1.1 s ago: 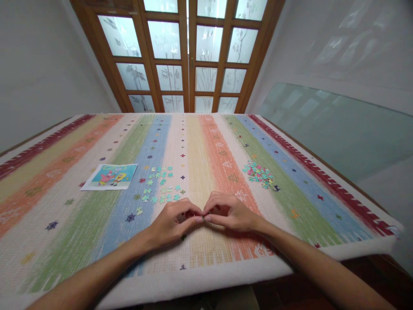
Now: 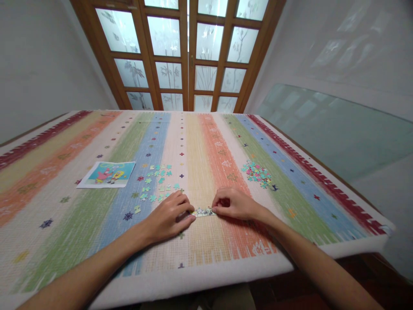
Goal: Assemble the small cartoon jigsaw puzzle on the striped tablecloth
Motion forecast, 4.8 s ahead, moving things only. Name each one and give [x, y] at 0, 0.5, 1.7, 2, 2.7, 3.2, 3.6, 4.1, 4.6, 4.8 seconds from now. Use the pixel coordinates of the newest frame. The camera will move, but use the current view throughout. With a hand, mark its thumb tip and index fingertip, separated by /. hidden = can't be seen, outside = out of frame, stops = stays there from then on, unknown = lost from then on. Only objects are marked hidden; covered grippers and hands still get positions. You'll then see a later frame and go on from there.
green and yellow edge puzzle piece: hidden hidden hidden hidden [176, 186] [186, 214] stops
left hand: [195, 216]/[195, 217] [197, 219]/[196, 215] [165, 174]/[167, 170] [164, 173]/[167, 171] [174, 187]/[176, 187] [183, 215]/[188, 221] [185, 217]/[187, 220] [185, 219]/[188, 222] stops
right hand: [214, 210]/[214, 212] [212, 209]/[214, 211] [211, 208]/[212, 211] [210, 208]/[212, 210] [210, 208]/[212, 211] [211, 209]/[211, 210] [212, 211]/[212, 211] [214, 217]/[214, 213] stops

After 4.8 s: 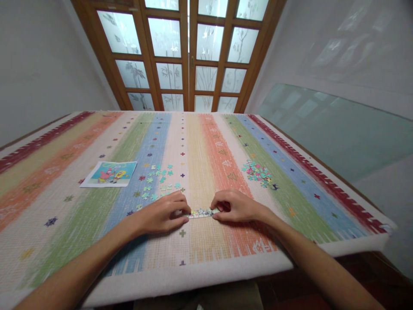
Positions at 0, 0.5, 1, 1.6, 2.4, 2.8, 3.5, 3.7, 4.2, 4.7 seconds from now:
pale green edge puzzle piece: hidden hidden hidden [153, 167] [157, 168] [182, 209] [181, 213] stops
left hand: [188, 218]/[191, 220] [193, 217]/[194, 220] [166, 192]/[167, 190] [150, 172]/[151, 166] [156, 168]/[154, 170] [178, 210]/[181, 210] [180, 215]/[184, 215] stops

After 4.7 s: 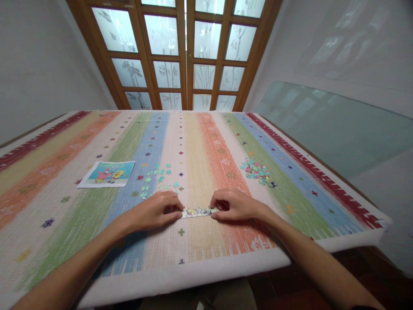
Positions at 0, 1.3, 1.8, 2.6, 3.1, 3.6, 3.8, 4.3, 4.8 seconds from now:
light green puzzle piece: [137, 208] [137, 208] [138, 205] [141, 200] [174, 191] [202, 210] [203, 208] [208, 202] [216, 208]
left hand: [181, 214]/[183, 216] [161, 187]/[161, 189] [142, 207]/[137, 201] [134, 204]/[134, 208] [168, 192]/[171, 195] [193, 215]/[204, 214] [194, 216]/[207, 209] [197, 229]/[215, 210] [195, 219]/[204, 219]
right hand: [215, 217]/[215, 213] [212, 211]/[213, 211] [211, 210]/[213, 211] [211, 210]/[213, 211] [210, 208]/[211, 209] [210, 214]/[199, 210] [209, 212]/[202, 208] [208, 206]/[207, 202] [219, 207]/[218, 208]

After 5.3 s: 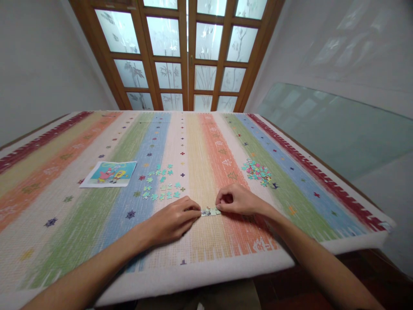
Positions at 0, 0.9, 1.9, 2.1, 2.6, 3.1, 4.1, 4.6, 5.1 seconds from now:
green corner puzzle piece: hidden hidden [163, 187] [177, 190] [202, 216] [218, 209] [223, 210] stops
left hand: [196, 218]/[205, 220] [196, 219]/[206, 220] [165, 187]/[160, 188] [176, 191]/[173, 194] [201, 220]/[197, 221] [182, 216]/[182, 216] [184, 220]/[183, 215] [188, 216]/[184, 216] [167, 182]/[167, 176]
right hand: [221, 208]/[218, 210] [217, 209]/[218, 210] [213, 200]/[219, 207] [212, 200]/[213, 203] [204, 220]/[201, 216] [219, 209]/[219, 210] [226, 217]/[223, 209] [224, 216]/[223, 210] [224, 201]/[220, 204]

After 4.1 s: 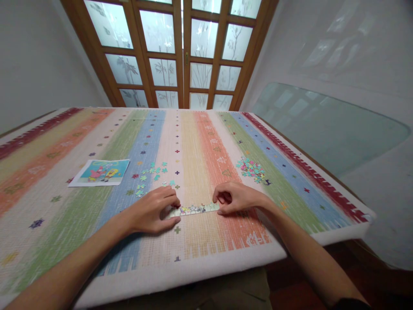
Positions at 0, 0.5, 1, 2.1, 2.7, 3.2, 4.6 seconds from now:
turquoise puzzle piece: hidden hidden hidden [165, 176] [171, 190] [172, 199] [172, 204]
left hand: [178, 218]/[177, 213] [182, 213]/[179, 213] [161, 180]/[161, 174] [164, 175]/[165, 173] [171, 189]/[170, 188] [172, 198]/[171, 199] [170, 200]/[169, 203]
right hand: [220, 214]/[217, 206] [218, 213]/[217, 207] [218, 198]/[214, 201] stops

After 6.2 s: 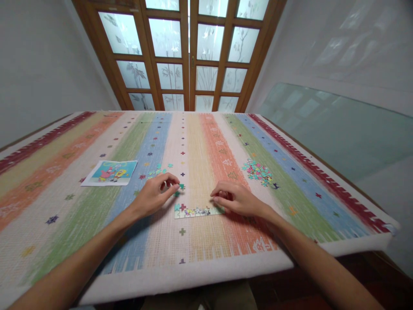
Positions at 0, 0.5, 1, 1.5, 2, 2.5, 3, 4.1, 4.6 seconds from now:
turquoise puzzle piece: [181, 186] [202, 211] [220, 203] stops
left hand: [178, 187]/[178, 188] [200, 214]/[199, 215] [182, 214]/[180, 208] [181, 216]/[175, 211] [181, 216]/[176, 210] [180, 217]/[175, 210] [180, 217]/[175, 211] [139, 168]/[134, 171] [152, 174]/[153, 171]
right hand: [215, 200]/[213, 202] [202, 217]/[199, 211] [219, 200]/[218, 201] [221, 202]/[219, 204] [222, 203]/[219, 205] [221, 203]/[221, 205] [222, 207]/[220, 205] [221, 179]/[232, 192] [220, 181]/[229, 195]

